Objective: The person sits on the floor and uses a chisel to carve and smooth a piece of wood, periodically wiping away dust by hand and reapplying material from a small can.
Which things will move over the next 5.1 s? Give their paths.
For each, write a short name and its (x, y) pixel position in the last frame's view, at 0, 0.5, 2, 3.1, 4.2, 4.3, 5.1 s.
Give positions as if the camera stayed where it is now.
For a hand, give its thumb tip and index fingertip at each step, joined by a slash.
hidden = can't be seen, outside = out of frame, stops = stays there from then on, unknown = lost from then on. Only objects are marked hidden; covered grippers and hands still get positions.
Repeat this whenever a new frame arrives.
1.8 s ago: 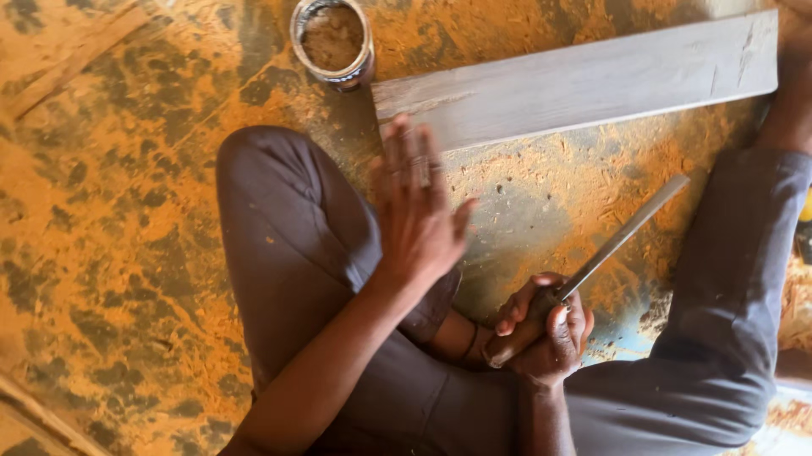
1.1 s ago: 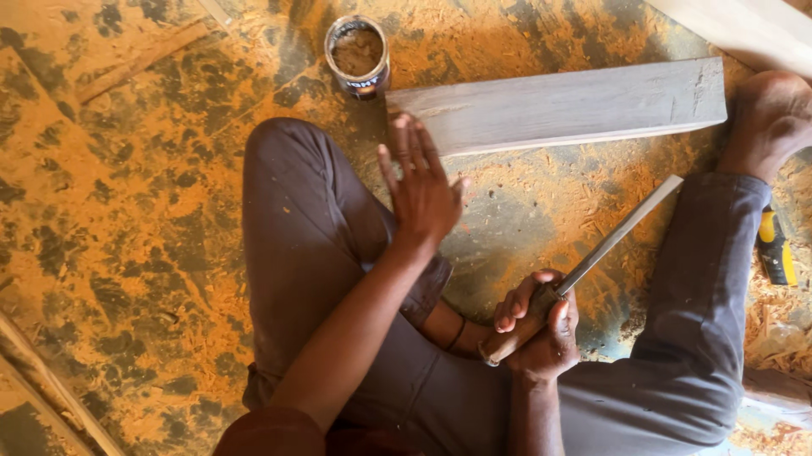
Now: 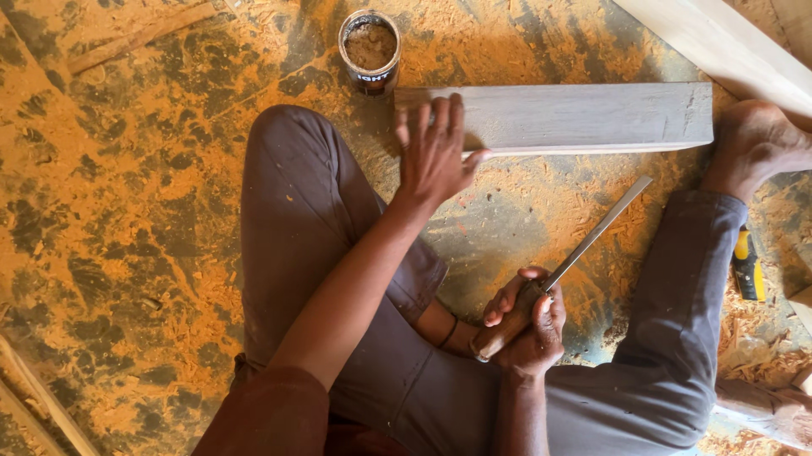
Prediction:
wooden-handled chisel: (560, 272) (555, 270) (499, 232) (480, 192) (402, 99) (397, 96) (412, 105)
left hand: (487, 153)/(451, 96) (472, 129)/(427, 84) (504, 220)/(513, 242) (484, 169)/(499, 195) (399, 75)/(425, 105) (395, 71)/(418, 100) (417, 82)/(433, 110)
right hand: (549, 299)/(526, 271) (546, 298)/(523, 270) (663, 151)/(712, 127) (585, 166)/(611, 117) (446, 192)/(475, 143) (438, 205)/(461, 159) (526, 134)/(552, 93)

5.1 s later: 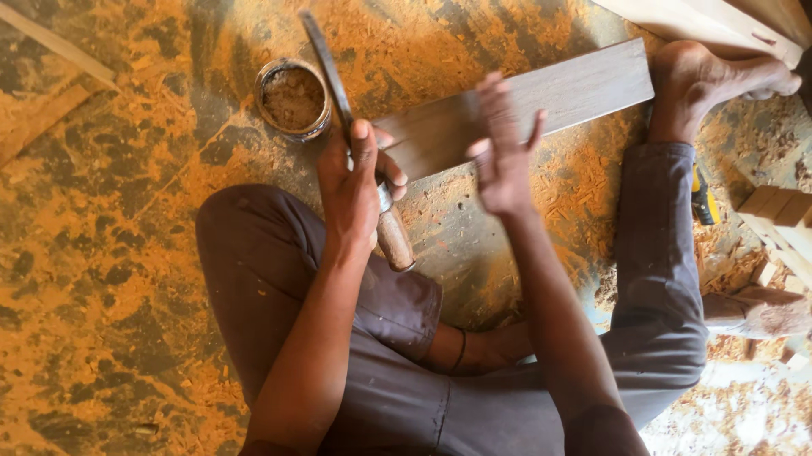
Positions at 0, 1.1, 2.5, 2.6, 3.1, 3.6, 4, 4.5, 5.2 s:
wooden-handled chisel: (359, 146) (466, 199) (485, 203) (484, 202) (485, 199) (529, 183) (472, 209) (512, 180) (520, 178)
left hand: (359, 123)/(382, 141) (479, 183)/(488, 193) (452, 174)/(459, 161) (463, 181)/(473, 167) (553, 155)/(556, 101) (608, 156)/(617, 95) (533, 182)/(537, 124) (575, 162)/(586, 107) (590, 157)/(604, 102)
right hand: (480, 136)/(494, 85) (464, 266)/(473, 245) (483, 250)/(495, 249) (483, 251)/(496, 250) (485, 250)/(499, 254) (524, 235)/(532, 239) (478, 258)/(492, 259) (511, 229)/(520, 232) (515, 230)/(526, 233)

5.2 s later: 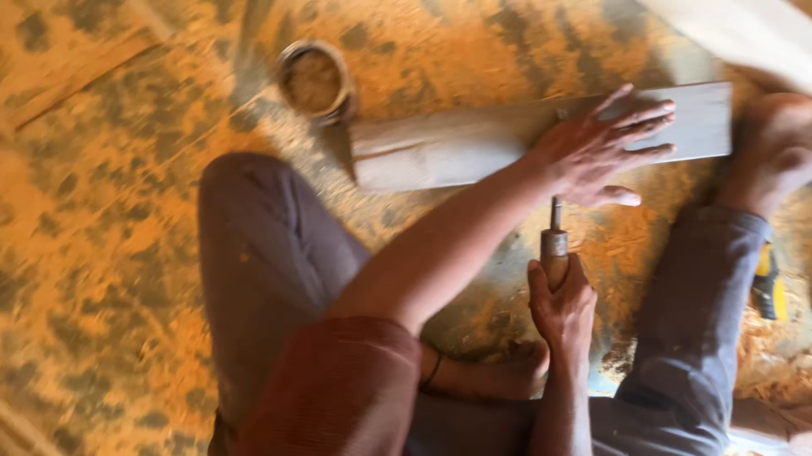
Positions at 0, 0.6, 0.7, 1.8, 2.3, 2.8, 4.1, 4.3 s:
wooden-handled chisel: (556, 210) (472, 234) (509, 223) (603, 217) (480, 236) (623, 218) (457, 230) (503, 219)
left hand: (642, 206)/(677, 147) (539, 223)/(563, 156) (578, 213)/(604, 153) (660, 222)/(708, 172) (535, 235)/(568, 178) (680, 217)/(725, 169) (512, 220)/(551, 162) (563, 218)/(601, 163)
right hand: (537, 265)/(549, 271) (477, 281)/(491, 281) (502, 273)/(517, 280) (583, 265)/(609, 245) (481, 284)/(500, 255) (603, 258)/(642, 222) (454, 277)/(472, 234) (499, 267)/(517, 231)

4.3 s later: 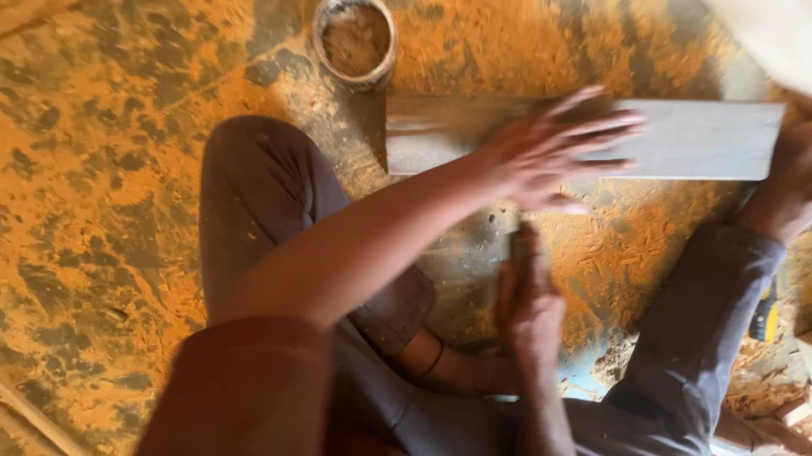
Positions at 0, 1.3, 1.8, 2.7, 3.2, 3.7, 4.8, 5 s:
wooden-handled chisel: (523, 213) (619, 220) (534, 220) (525, 217) (594, 226) (567, 233) (643, 230) (663, 233)
left hand: (587, 220)/(634, 167) (679, 232)/(739, 187) (595, 227)/(644, 167) (559, 218)/(624, 174) (659, 237)/(715, 192) (623, 229)/(689, 181) (722, 238)/(795, 193) (736, 252)/(796, 209)
right hand: (512, 262)/(537, 228) (601, 254)/(640, 227) (525, 271)/(546, 236) (516, 269)/(540, 240) (574, 272)/(610, 241) (547, 277)/(584, 247) (614, 277)/(640, 267) (627, 283)/(638, 280)

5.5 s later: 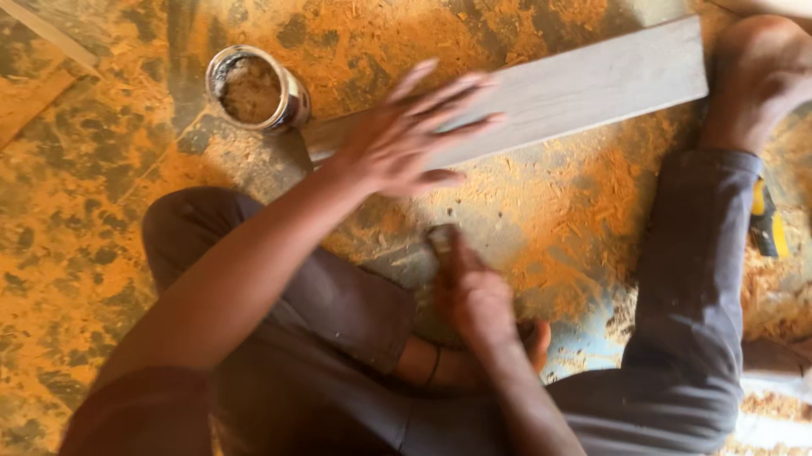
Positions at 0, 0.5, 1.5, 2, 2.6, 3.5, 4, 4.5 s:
wooden-handled chisel: (431, 215) (634, 161) (614, 181) (485, 223) (524, 223) (578, 194) (421, 223) (433, 208)
left hand: (465, 184)/(496, 114) (711, 145)/(763, 78) (685, 166)/(738, 103) (528, 198)/(566, 126) (585, 204)/(634, 145) (630, 186)/(686, 125) (447, 203)/(483, 146) (488, 221)/(492, 180)
right hand: (452, 253)/(467, 215) (618, 215)/(634, 200) (599, 231)/(615, 215) (490, 272)/(502, 240) (528, 284)/(545, 251) (572, 243)/(581, 247) (444, 272)/(463, 234) (448, 273)/(447, 252)

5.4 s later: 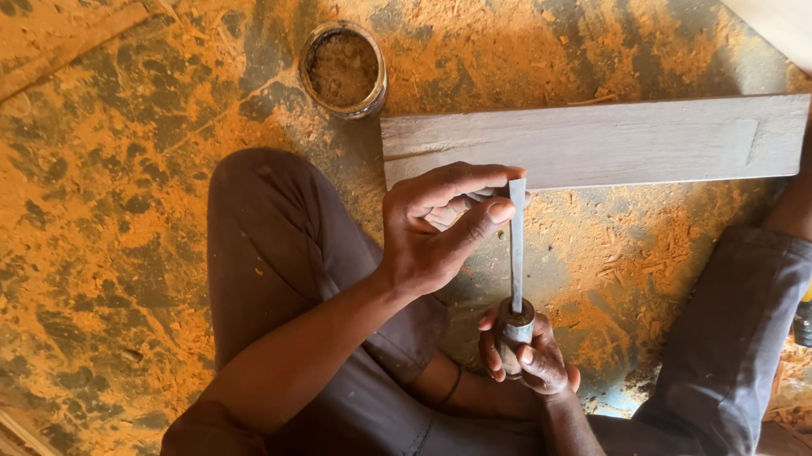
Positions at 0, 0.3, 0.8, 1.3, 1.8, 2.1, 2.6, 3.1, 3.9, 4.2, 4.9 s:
wooden-handled chisel: (516, 279) (516, 283) (513, 286) (514, 288) (518, 290) (521, 282) (519, 285) (515, 284) (520, 290) (529, 301) (540, 313)
left hand: (500, 209)/(509, 177) (491, 205)/(499, 196) (462, 193)/(492, 200) (479, 205)/(496, 202) (474, 206)/(499, 203) (474, 193)/(495, 180) (461, 190)/(477, 175) (462, 192)/(473, 173) (468, 211)/(489, 192) (472, 239)/(505, 227) (489, 276)/(517, 271)
right hand: (529, 356)/(483, 324) (522, 356)/(486, 325) (521, 357)/(488, 322) (519, 358)/(490, 322) (512, 356)/(495, 315) (508, 334)/(518, 304) (506, 324)/(546, 297) (506, 326)/(544, 299) (510, 324)/(550, 302) (518, 318)/(560, 306) (519, 311)/(566, 301)

